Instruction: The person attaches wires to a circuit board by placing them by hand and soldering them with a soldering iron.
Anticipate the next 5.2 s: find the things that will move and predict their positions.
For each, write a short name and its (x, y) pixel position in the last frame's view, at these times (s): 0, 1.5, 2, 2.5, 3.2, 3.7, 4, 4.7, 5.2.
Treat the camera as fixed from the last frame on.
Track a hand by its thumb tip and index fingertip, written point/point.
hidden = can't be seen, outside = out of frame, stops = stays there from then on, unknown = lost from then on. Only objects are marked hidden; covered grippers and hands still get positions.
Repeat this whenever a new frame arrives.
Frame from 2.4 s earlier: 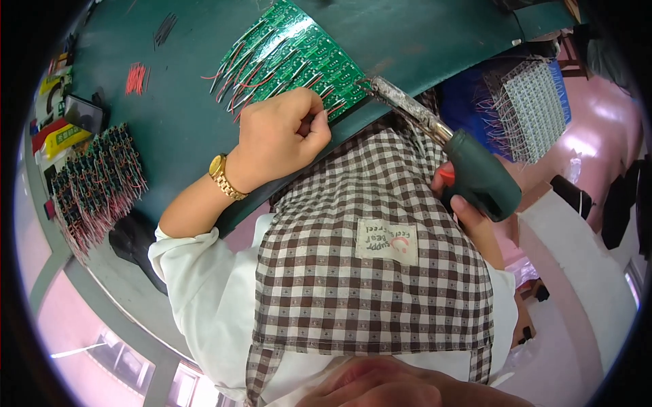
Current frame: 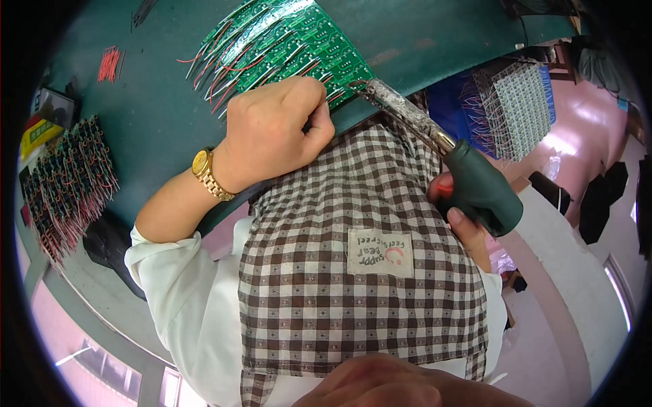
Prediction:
green soldering gun with orange trigger: (464, 163) (479, 256) (491, 230) (445, 58) outside outside (322, 4) (343, 10) outside
short red wire: hidden hidden hidden (154, 16) outside outside outside outside outside
left hand: (319, 103)/(312, 108) (83, 101)/(81, 105) (77, 90)/(72, 96) (142, 28)/(138, 21) outside/(166, 4) outside/(173, 2) outside/(177, 2) (180, 8)/(170, 13) (182, 7)/(170, 13)
right hand: (446, 217)/(437, 179) (432, 309)/(442, 274) (441, 298)/(449, 245) (419, 194)/(404, 107) (302, 71)/(309, 28) (296, 77)/(291, 55) (298, 84)/(291, 60) (306, 104)/(316, 49) (434, 65)/(452, 2)

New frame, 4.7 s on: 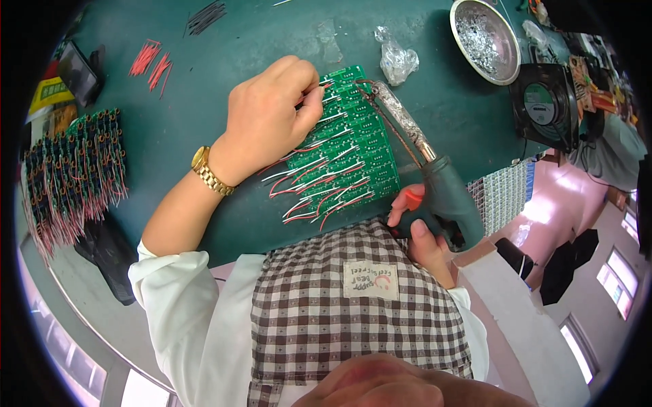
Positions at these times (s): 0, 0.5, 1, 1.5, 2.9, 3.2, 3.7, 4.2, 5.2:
green soldering gun with orange trigger: (438, 173) (518, 193) (558, 189) (468, 193) (429, 194) (439, 195) (445, 202) (446, 210) (435, 212)
short red wire: (324, 83) (323, 82) (323, 81) (311, 89) stops
left hand: (317, 90)/(308, 91) (322, 94)/(314, 95) (346, 100)/(337, 104) (348, 125)/(340, 124) (330, 120)/(320, 118) (331, 120)/(319, 119) (334, 125)/(324, 124) (343, 149)/(331, 144) (340, 139)/(333, 141)
right hand: (413, 227)/(411, 184) (475, 231)/(488, 186) (511, 197)/(528, 178) (433, 230)/(444, 197) (399, 232)/(401, 209) (407, 238)/(410, 207) (413, 242)/(420, 210) (413, 243)/(419, 216) (409, 246)/(413, 220)

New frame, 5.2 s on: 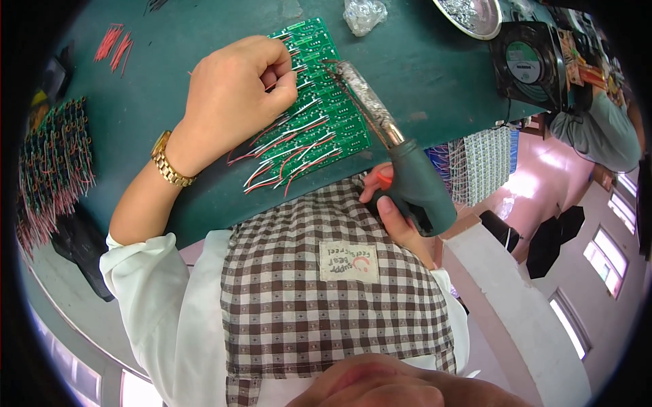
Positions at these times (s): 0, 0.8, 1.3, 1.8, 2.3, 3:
green soldering gun with orange trigger: (406, 156) (405, 187) (422, 167) (410, 177) (407, 174) (418, 178)
short red wire: hidden hidden hidden (303, 97) (313, 93) (317, 97)
left hand: (282, 75)/(273, 77) (158, 62)/(150, 58) (170, 64)/(163, 60) (287, 104)/(284, 100) (294, 102)/(293, 98) (300, 105)/(297, 104)
right hand: (378, 199)/(380, 167) (364, 235)/(370, 194) (382, 216)/(389, 175) (385, 222)/(381, 184) (385, 219)/(385, 192) (394, 218)/(393, 190)

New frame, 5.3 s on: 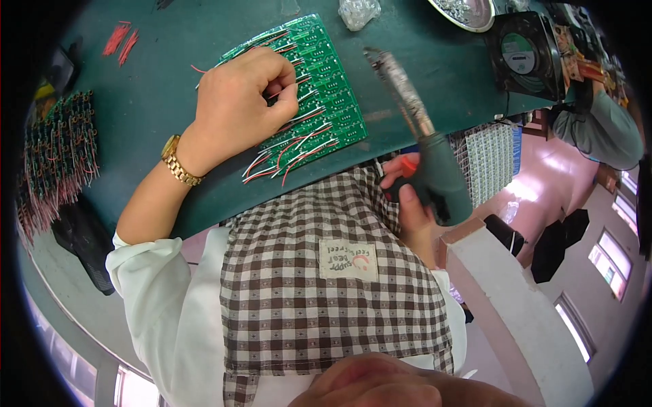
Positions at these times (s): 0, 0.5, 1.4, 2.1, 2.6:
green soldering gun with orange trigger: (434, 150) (568, 159) (497, 110) (506, 118) (506, 121)
short red wire: (302, 80) (293, 84) (275, 91) (287, 86) (287, 86)
right hand: (401, 188)/(406, 151) (511, 152)/(529, 121) (465, 159)/(459, 117) (471, 157)/(471, 118) (470, 157)/(471, 118)

